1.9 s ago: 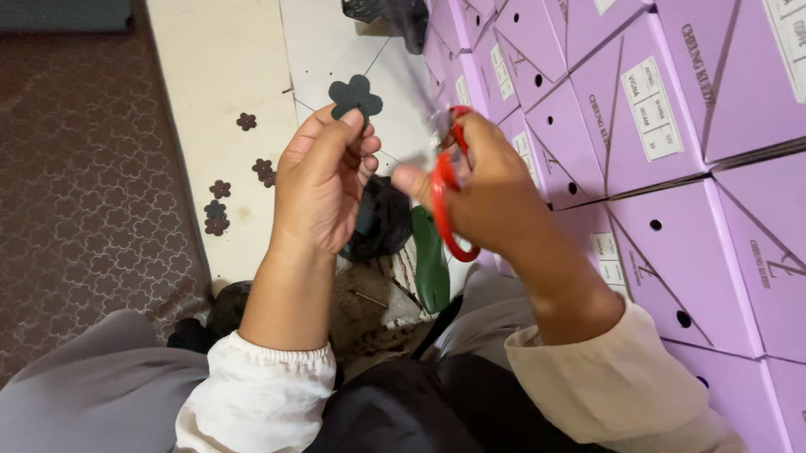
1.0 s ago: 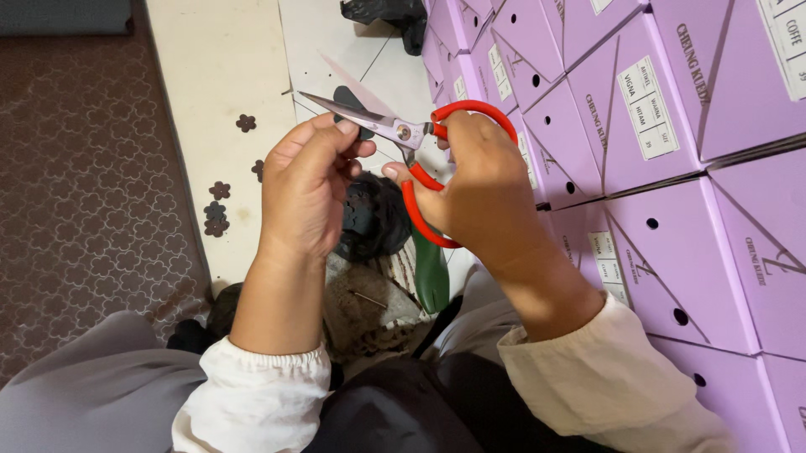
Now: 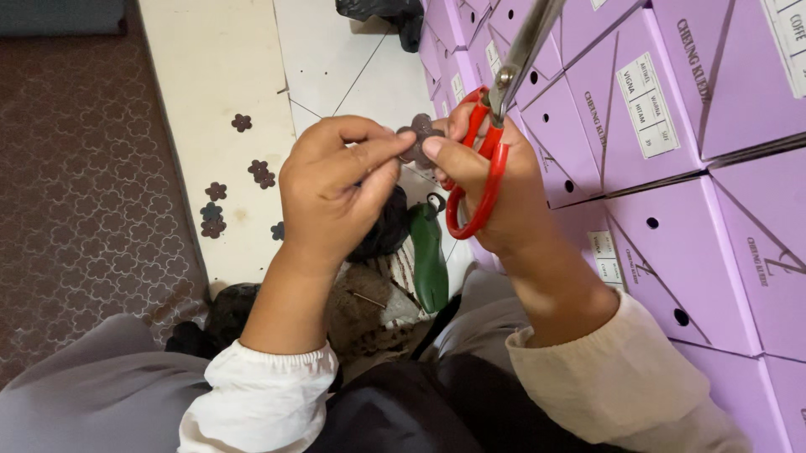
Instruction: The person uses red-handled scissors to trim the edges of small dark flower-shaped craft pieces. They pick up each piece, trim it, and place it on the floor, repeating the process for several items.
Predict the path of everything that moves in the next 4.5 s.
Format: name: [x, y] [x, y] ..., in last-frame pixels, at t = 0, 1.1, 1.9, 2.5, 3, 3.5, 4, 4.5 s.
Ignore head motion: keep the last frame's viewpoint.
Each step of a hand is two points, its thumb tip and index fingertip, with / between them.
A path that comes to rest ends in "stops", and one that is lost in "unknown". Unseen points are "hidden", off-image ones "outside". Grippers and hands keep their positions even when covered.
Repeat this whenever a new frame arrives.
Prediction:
red-handled scissors: [499, 96] [483, 105] [429, 141] [410, 162] [417, 153] [420, 165] [414, 173] [460, 102]
dark flower-shaped piece: [419, 140] [400, 157] [321, 108] [316, 88] [327, 93] [339, 93] [329, 92] [382, 121]
left hand: [394, 156]/[404, 132] [393, 161]/[395, 152] [311, 120]/[312, 107] [308, 101]/[296, 75] [321, 103]/[314, 87] [333, 113]/[332, 101] [322, 102]/[308, 88] [365, 134]/[359, 119]
right hand: [436, 142]/[456, 137] [420, 156]/[444, 142] [395, 182]/[434, 158] [398, 200]/[461, 197] [402, 191]/[445, 195] [398, 196]/[444, 211] [411, 191]/[440, 231] [439, 132]/[431, 145]

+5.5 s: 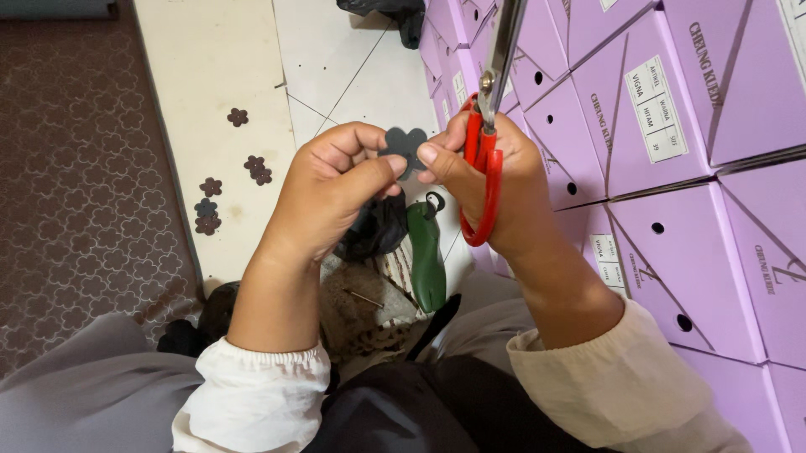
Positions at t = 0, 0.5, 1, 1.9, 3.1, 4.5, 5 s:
red-handled scissors: [486, 101] [453, 113] [418, 139] [421, 134] [413, 136] [502, 95] [488, 100]
dark flower-shaped piece: [404, 150] [381, 124] [343, 90] [350, 98] [353, 116] [412, 156] [399, 155]
left hand: [396, 160]/[399, 152] [373, 134]/[370, 142] [347, 105]/[342, 107] [349, 115]/[354, 123] [341, 129]/[351, 140] [405, 171]/[413, 162] [400, 163]/[411, 162]
right hand: [430, 153]/[448, 146] [408, 159]/[442, 161] [382, 190]/[418, 142] [390, 187]/[441, 127] [382, 178]/[437, 128] [439, 151]/[457, 141] [423, 157]/[443, 149]

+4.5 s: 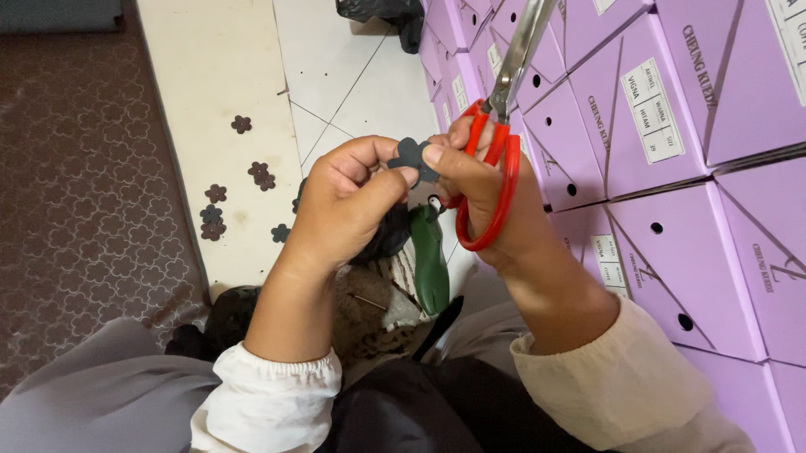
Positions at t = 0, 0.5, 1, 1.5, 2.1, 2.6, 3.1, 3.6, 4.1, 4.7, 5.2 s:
red-handled scissors: [500, 98] [487, 104] [493, 103] [526, 92] [538, 89] [496, 108] [487, 106] [452, 113] [386, 183] [386, 186] [393, 188]
dark flower-shaped piece: [413, 160] [400, 159] [405, 159] [339, 146] hidden hidden hidden hidden hidden hidden hidden
dark flower-shaped piece: hidden hidden hidden hidden [347, 206] [406, 159] [413, 160] [344, 121] [296, 91] [307, 92] [320, 103]
left hand: [407, 175]/[414, 166] [401, 167]/[412, 165] [368, 137]/[391, 154] [337, 144]/[335, 137] [352, 199]/[346, 193] [408, 179]/[397, 152] [402, 176]/[408, 166] [341, 136]/[335, 125] [296, 107]/[299, 98] [306, 108]/[294, 93] [314, 116]/[309, 105]
right hand: [440, 154]/[457, 144] [424, 160]/[443, 152] [429, 153]/[451, 148] [469, 130]/[471, 137] [493, 140]/[492, 151] [446, 156]/[453, 159] [437, 156]/[455, 151] [421, 162]/[430, 178] [390, 206]/[426, 248] [381, 210]/[431, 247] [385, 214]/[435, 245]

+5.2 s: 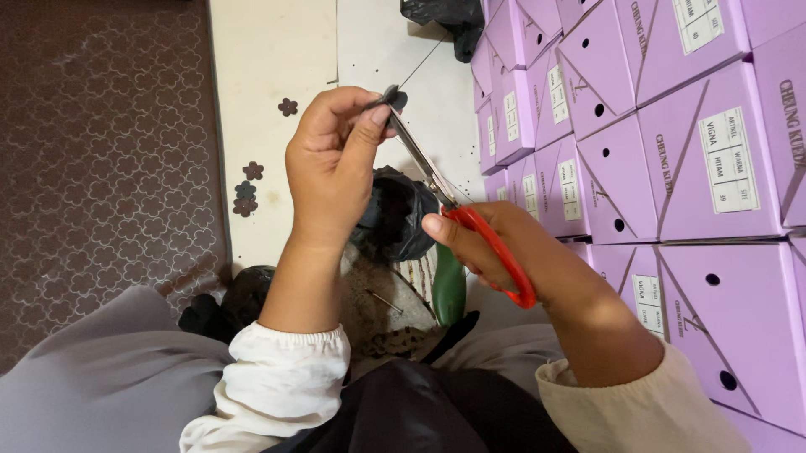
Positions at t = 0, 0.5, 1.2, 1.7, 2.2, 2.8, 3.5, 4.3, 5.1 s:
red-handled scissors: [443, 195] [457, 190] [568, 119] [551, 123] [548, 122] [465, 162] [464, 153] [463, 156] [524, 130]
dark flower-shaped piece: [389, 102] [369, 95] [459, 160] [455, 164] [450, 173] [403, 121] [398, 117] [406, 126] [477, 157]
left hand: [380, 114]/[378, 102] [357, 100]/[357, 90] [433, 170]/[438, 166] [437, 174]/[446, 153] [435, 174]/[445, 168] [396, 126]/[399, 127] [383, 123]/[390, 124] [392, 134]/[400, 136] [453, 180]/[458, 167]
right hand: [432, 220]/[475, 258] [462, 204]/[476, 259] [493, 165]/[503, 181] [475, 174]/[501, 167] [475, 174]/[498, 170] [447, 203]/[484, 162] [450, 189]/[493, 145] [440, 188]/[490, 152] [475, 170]/[499, 177]

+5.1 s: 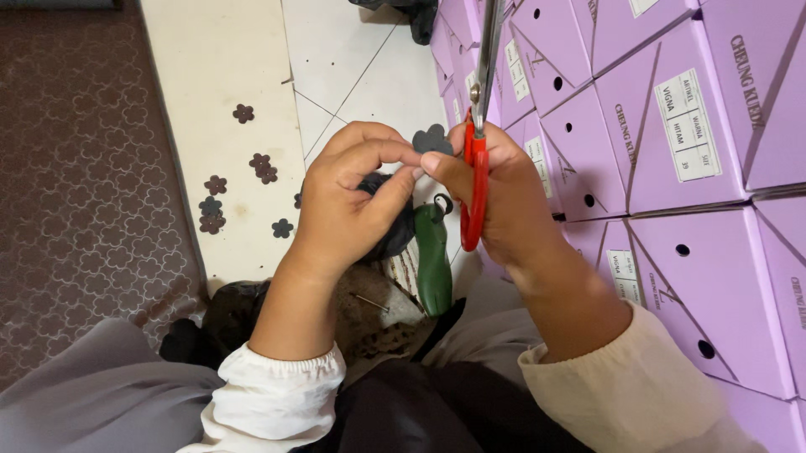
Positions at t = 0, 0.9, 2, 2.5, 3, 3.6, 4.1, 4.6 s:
red-handled scissors: [476, 111] [478, 117] [450, 131] [423, 162] [421, 163] [425, 167] [422, 158] [432, 141]
dark flower-shaped piece: [432, 145] [422, 147] [383, 122] [316, 95] [329, 100] [346, 107] [342, 103] [329, 103]
left hand: [411, 172]/[413, 158] [410, 186]/[412, 155] [378, 134]/[376, 115] [318, 112]/[306, 99] [328, 117]/[312, 107] [338, 129]/[334, 119] [339, 125]/[325, 114] [324, 118]/[314, 107]
right hand: [431, 159]/[457, 163] [433, 161]/[451, 154] [411, 167]/[431, 170] [417, 203]/[456, 180] [414, 203]/[453, 175] [414, 209]/[449, 187] [414, 196]/[450, 167] [412, 179]/[432, 202]

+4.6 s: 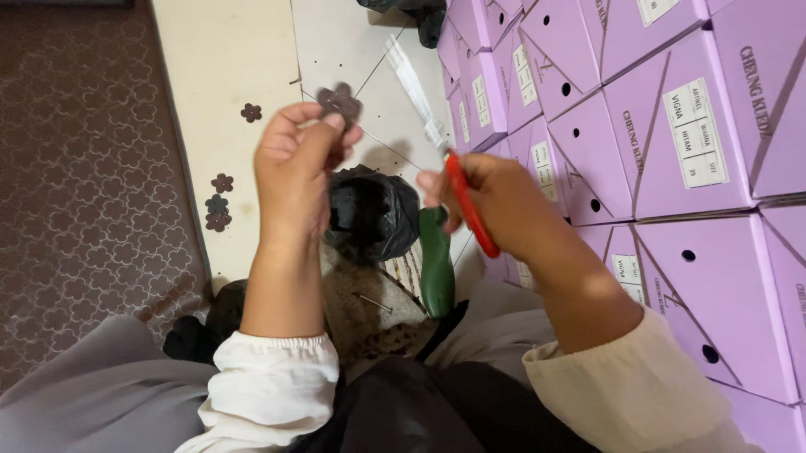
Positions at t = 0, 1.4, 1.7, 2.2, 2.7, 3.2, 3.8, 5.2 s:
red-handled scissors: [441, 143] [452, 105] [412, 140] [417, 136] [410, 140] [460, 117] [601, 112] [597, 159]
dark flower-shaped piece: [339, 104] [375, 124] [330, 92] [336, 108] [331, 109] [355, 104] hidden hidden
left hand: [334, 119]/[324, 107] [359, 135]/[362, 136] [317, 111]/[329, 105] [323, 117]/[340, 115] [319, 120]/[331, 117] [331, 118]/[344, 120] [361, 189]/[353, 190] [322, 222]/[297, 191]
right hand: [421, 181]/[439, 204] [415, 157]/[436, 143] [388, 197]/[442, 136] [396, 182]/[449, 122] [383, 183]/[442, 131] [433, 121]/[434, 155] [645, 145]/[551, 188] [608, 178]/[563, 221]

